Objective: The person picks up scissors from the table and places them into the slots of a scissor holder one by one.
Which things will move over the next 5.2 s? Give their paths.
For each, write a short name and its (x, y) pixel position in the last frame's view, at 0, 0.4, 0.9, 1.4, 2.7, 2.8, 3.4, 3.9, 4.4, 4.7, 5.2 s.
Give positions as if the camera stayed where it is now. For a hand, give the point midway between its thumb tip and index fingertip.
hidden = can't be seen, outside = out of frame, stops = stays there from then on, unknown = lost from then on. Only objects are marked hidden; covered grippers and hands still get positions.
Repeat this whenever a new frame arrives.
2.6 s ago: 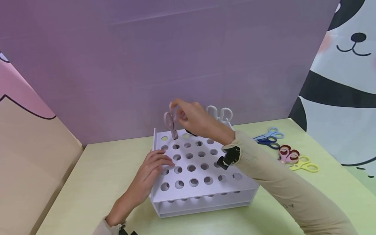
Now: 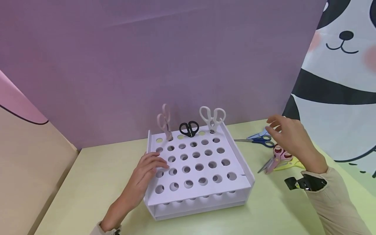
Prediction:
small bright pink scissors: (278, 159) (278, 159) (277, 160) (275, 161) (270, 158) (270, 157) (268, 150) (265, 145) (263, 141) (261, 138) (256, 131)
right hand: (271, 125) (277, 134) (285, 150) (283, 150) (274, 144) (273, 143) (270, 137) (267, 132) (266, 128) (265, 125) (264, 122)

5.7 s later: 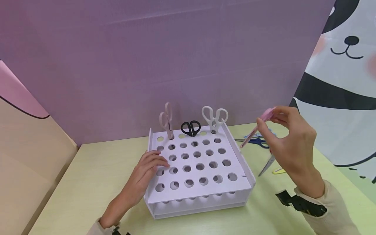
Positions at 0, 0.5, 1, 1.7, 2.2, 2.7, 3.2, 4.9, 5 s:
small bright pink scissors: (257, 127) (239, 130) (225, 143) (222, 148) stops
yellow scissors: (282, 170) (282, 170) (282, 170) (282, 170) (282, 170) (282, 170) (282, 170) (292, 169) (292, 167)
right hand: (269, 118) (246, 125) (230, 141) (227, 145) (247, 132) (264, 129) (278, 139) (297, 159) (297, 158)

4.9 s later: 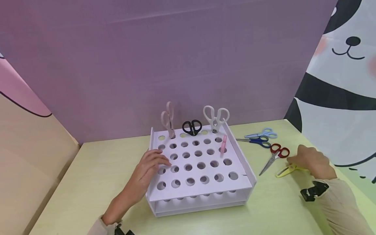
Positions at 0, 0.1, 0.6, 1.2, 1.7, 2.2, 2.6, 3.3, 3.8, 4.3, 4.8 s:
yellow scissors: (293, 168) (293, 166) (289, 162) (288, 160) (285, 155) (282, 151) (281, 146) (274, 143) (268, 140) (254, 138) (227, 134)
right hand: (298, 159) (297, 158) (291, 154) (290, 146) (287, 142) (284, 139) (284, 132) (279, 126) (272, 126) (265, 126) (235, 125)

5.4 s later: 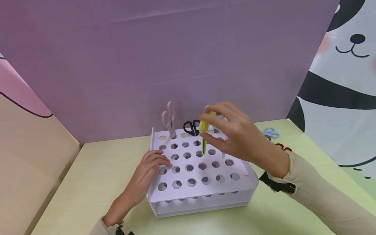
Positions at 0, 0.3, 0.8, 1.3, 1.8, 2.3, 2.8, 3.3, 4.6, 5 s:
yellow scissors: (204, 133) (201, 133) (195, 136) (198, 151) stops
right hand: (208, 128) (202, 129) (195, 131) (202, 140) (212, 144) (211, 147) (224, 142) (234, 140) (268, 136) (273, 136)

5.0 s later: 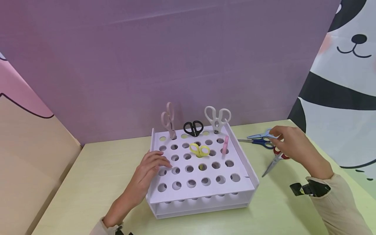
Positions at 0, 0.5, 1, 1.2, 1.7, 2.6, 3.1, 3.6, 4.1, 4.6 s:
red-handled scissors: (277, 159) (277, 159) (277, 159) (277, 160) (276, 161) (280, 166) (280, 164) (277, 158) (277, 154) (276, 150)
left hand: (172, 164) (172, 163) (172, 162) (171, 161) (170, 158) stops
right hand: (273, 137) (278, 139) (283, 142) (281, 145) (280, 152) (282, 155) (280, 151) (276, 145) (276, 139) (275, 136)

